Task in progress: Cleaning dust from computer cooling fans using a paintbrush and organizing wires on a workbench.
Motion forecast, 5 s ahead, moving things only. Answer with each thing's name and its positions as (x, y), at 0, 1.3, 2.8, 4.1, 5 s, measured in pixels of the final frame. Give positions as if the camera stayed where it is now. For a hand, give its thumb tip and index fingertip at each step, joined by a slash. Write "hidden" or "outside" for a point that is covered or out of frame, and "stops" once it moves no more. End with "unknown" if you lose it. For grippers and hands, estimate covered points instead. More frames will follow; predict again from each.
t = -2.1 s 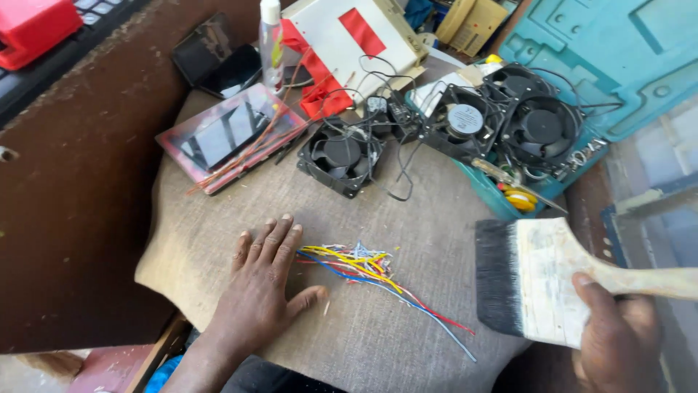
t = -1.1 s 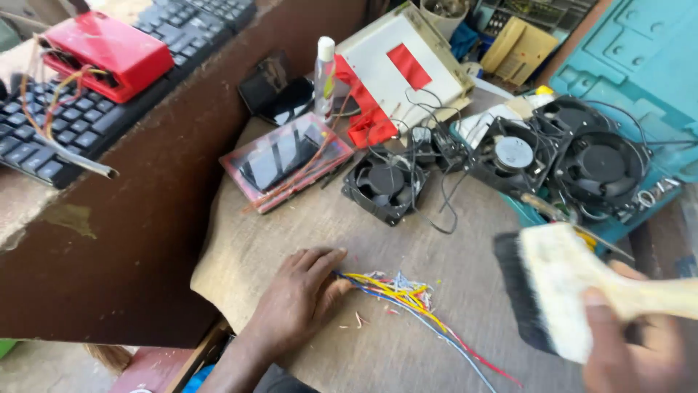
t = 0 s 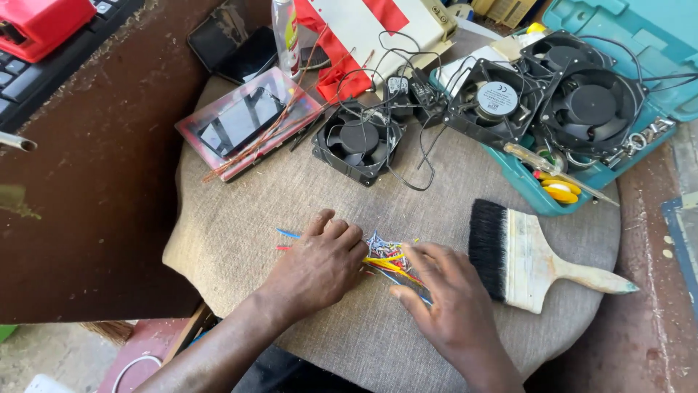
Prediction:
bundle of yellow, red and blue wires: (382, 265) (365, 231) (281, 247) (278, 246) (275, 248)
pile of small wire insulation scraps: (384, 251) hidden (323, 247) (373, 268) (373, 268)
left hand: (369, 268)/(353, 256) (375, 230)/(384, 208) (273, 211)/(281, 204) (269, 215)/(281, 208) (286, 220)/(292, 215)
right hand: (394, 288)/(405, 245) (367, 250)/(366, 260) (327, 237)/(308, 213) (403, 266)/(395, 223) (540, 271)/(570, 285)

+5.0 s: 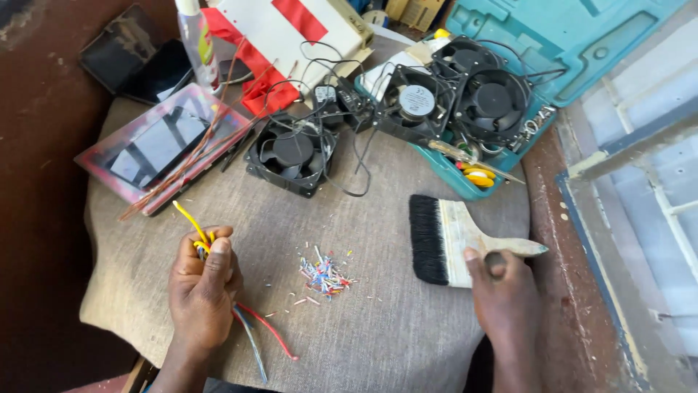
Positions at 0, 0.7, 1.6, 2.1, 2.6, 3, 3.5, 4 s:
wide paintbrush with black bristles: (464, 243) (458, 237) (449, 271) (448, 283) (421, 264) (407, 237) (418, 208) (398, 232)
bundle of yellow, red and blue wires: (216, 273) (220, 272) (241, 293) (228, 290) stops
left hand: (222, 242)/(229, 236) (225, 239)/(235, 232) (248, 245)/(232, 281) (235, 262)/(254, 244) (230, 250)/(245, 238) (229, 248)/(246, 239) (244, 248)/(245, 241) (231, 245)/(245, 243)
right hand: (470, 248)/(495, 255) (435, 238)/(503, 236) (446, 283)/(452, 274) (455, 292)/(450, 277) (428, 275)/(424, 262) (412, 246)/(411, 235) (416, 216)/(418, 207) (405, 233)/(400, 226)

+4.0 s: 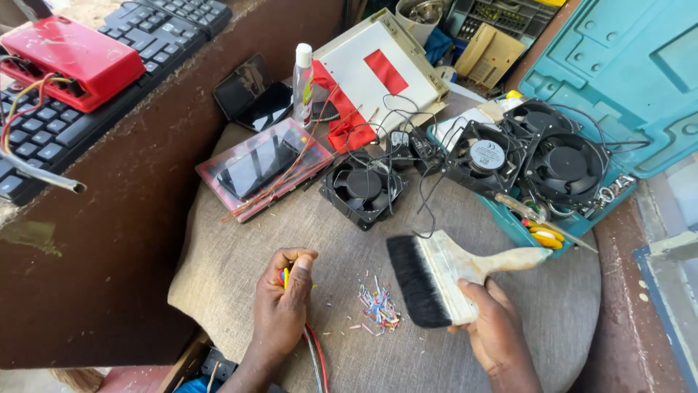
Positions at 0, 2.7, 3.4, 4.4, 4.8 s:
bundle of yellow, red and blue wires: (294, 303) hidden (263, 340) stops
left hand: (306, 258)/(316, 260) (285, 296)/(276, 347) (244, 278)/(252, 317) (251, 281)/(251, 317) (252, 279)/(252, 315)
right hand: (464, 279)/(457, 271) (367, 332)/(351, 315) (370, 374)/(348, 312) (327, 292)/(311, 289) (340, 295)/(322, 291)

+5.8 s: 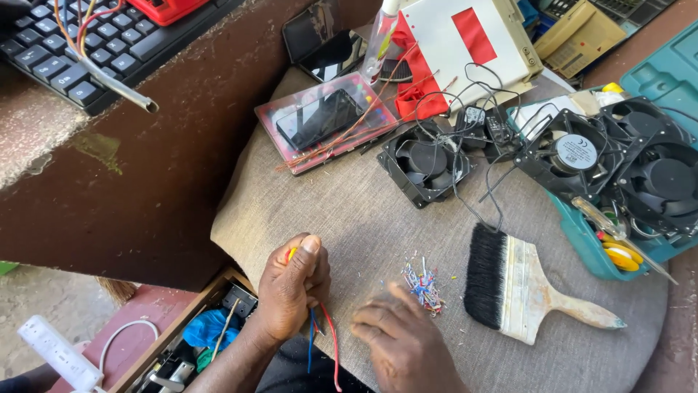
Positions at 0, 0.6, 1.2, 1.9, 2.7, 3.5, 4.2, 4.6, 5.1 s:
bundle of yellow, red and blue wires: (310, 298) (318, 310) (327, 305) (330, 268) (327, 293) (337, 296) (357, 288) (359, 284) (356, 289)
pile of small wire insulation scraps: (423, 289) (423, 289) (423, 289) (423, 289) (420, 293) (429, 295) (366, 261) (410, 298) (425, 297)
left hand: (315, 241)/(305, 276) (283, 221)/(298, 273) (293, 223)/(309, 274) (312, 186)/(319, 228) (316, 214)/(318, 251) (319, 211)/(327, 248) (335, 219)/(366, 245) (347, 219)/(368, 241) (335, 207)/(344, 247)
right hand: (381, 328)/(359, 321) (432, 338)/(412, 309) (393, 326)/(397, 241) (490, 184)/(424, 150) (432, 318)/(412, 259) (431, 277)/(425, 271) (362, 263)/(351, 242) (412, 258)/(396, 231) (434, 317)/(441, 277)

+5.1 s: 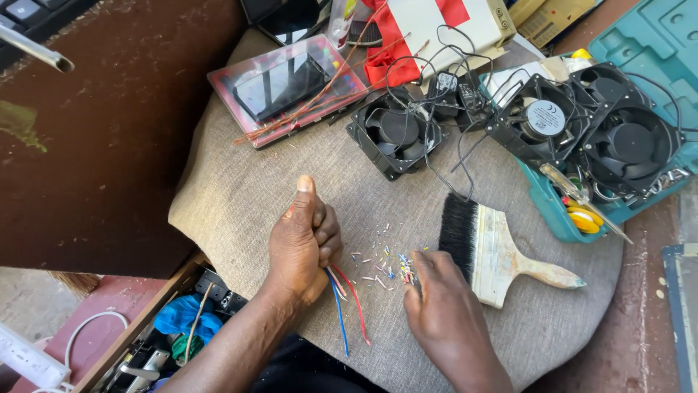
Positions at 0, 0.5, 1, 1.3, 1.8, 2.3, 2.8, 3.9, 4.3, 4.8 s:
bundle of yellow, red and blue wires: (327, 264) (316, 267) (312, 268) (313, 268) (312, 266) (313, 268) (315, 275) (310, 275) (271, 340) (290, 364)
pile of small wire insulation scraps: (399, 269) (380, 264) (376, 265) (372, 263) (377, 269) stops
left hand: (302, 180)/(314, 222) (291, 185)/(301, 226) (294, 189)/(299, 229) (294, 190)/(299, 231) (296, 192)/(299, 232) (298, 195)/(300, 233) (300, 198)/(302, 236) (299, 199)/(300, 238) (251, 255)/(257, 301) (287, 302)/(291, 323)
right hand: (408, 287)/(415, 248) (427, 262)/(413, 229) (395, 258)/(384, 215) (382, 250)/(362, 219) (405, 266)/(389, 226) (476, 299)/(480, 289) (428, 306)/(427, 300) (394, 292)/(396, 244) (409, 270)/(397, 230) (418, 279)/(398, 242)

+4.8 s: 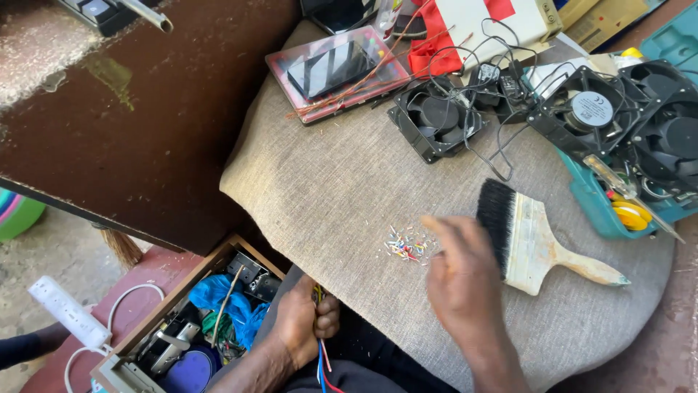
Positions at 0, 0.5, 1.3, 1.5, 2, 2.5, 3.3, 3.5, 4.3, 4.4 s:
wide paintbrush with black bristles: (534, 246) (535, 241) (559, 273) (554, 273) (530, 244) (454, 269) (413, 282) (440, 269) (440, 278) (462, 261)
bundle of yellow, red and blue wires: (321, 327) (343, 321) (345, 324) (344, 325) (339, 319) (338, 323) (339, 319) (339, 317) (333, 313) (330, 315)
pile of small wire insulation scraps: (407, 246) (407, 246) (407, 246) (407, 246) (407, 246) (377, 267) (339, 299) (344, 290) (339, 296) hidden
left hand: (320, 270)/(323, 290) (329, 256)/(341, 296) (327, 258)/(336, 288) (329, 261)/(335, 288) (327, 274)/(328, 296) (326, 266)/(332, 292) (325, 265)/(333, 287) (325, 274)/(334, 285) (319, 278)/(330, 283) (318, 277)/(333, 283)
right hand: (453, 251)/(435, 214) (542, 236)/(611, 266) (584, 274)/(588, 273) (574, 271)/(571, 274) (541, 249)/(544, 242) (484, 262)/(482, 248) (434, 273)/(429, 252) (459, 267)/(460, 243) (465, 276)/(467, 245) (486, 256)/(486, 228)

